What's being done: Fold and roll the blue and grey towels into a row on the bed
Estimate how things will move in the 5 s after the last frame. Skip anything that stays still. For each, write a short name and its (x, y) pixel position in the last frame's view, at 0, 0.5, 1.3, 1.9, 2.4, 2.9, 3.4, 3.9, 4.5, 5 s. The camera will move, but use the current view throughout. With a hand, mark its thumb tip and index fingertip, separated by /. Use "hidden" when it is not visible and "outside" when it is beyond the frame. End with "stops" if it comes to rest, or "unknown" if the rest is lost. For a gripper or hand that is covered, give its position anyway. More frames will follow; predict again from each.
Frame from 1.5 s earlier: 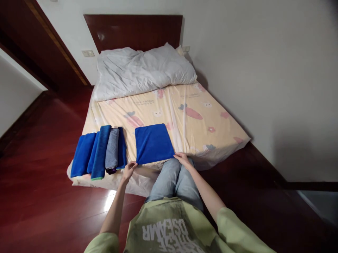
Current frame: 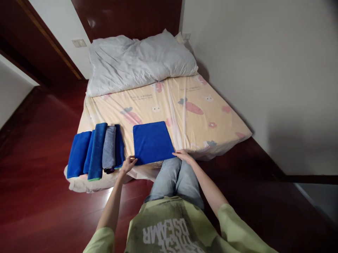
blue square towel: (153, 143) (153, 142) (153, 139) (153, 138) (152, 139) (153, 139) (153, 139) (152, 139) (152, 138) (152, 135)
left hand: (137, 159)/(135, 158) (136, 134)/(134, 133) (134, 122)/(134, 121) (143, 145)/(142, 138) (141, 164)/(143, 156) (137, 168)/(140, 159) (137, 163)/(140, 157) (138, 161)/(143, 154) (139, 157)/(142, 150) (137, 151)/(138, 150)
right hand: (171, 153)/(176, 156) (163, 131)/(167, 134) (163, 117)/(162, 116) (163, 132)/(161, 128) (170, 151)/(166, 146) (176, 157)/(170, 152) (175, 154)/(170, 149) (174, 153)/(167, 148) (173, 149)/(169, 145) (173, 144)/(173, 143)

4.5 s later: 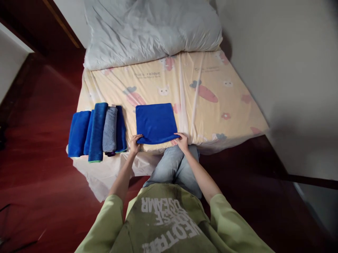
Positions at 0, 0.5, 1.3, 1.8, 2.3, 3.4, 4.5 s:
blue square towel: (156, 124) (156, 121) (156, 124) (156, 125) (156, 125) (155, 126) (155, 133)
left hand: (140, 143)/(143, 136) (139, 137)/(140, 135) (136, 136)/(137, 138) (137, 137)/(137, 139) (137, 138)/(137, 139) (143, 143)/(144, 136) (135, 150)/(141, 143)
right hand: (177, 138)/(174, 134) (178, 133)/(178, 131) (177, 132)/(177, 133) (177, 132)/(177, 133) (177, 132)/(177, 133) (173, 141)/(171, 134) (177, 146)/(169, 139)

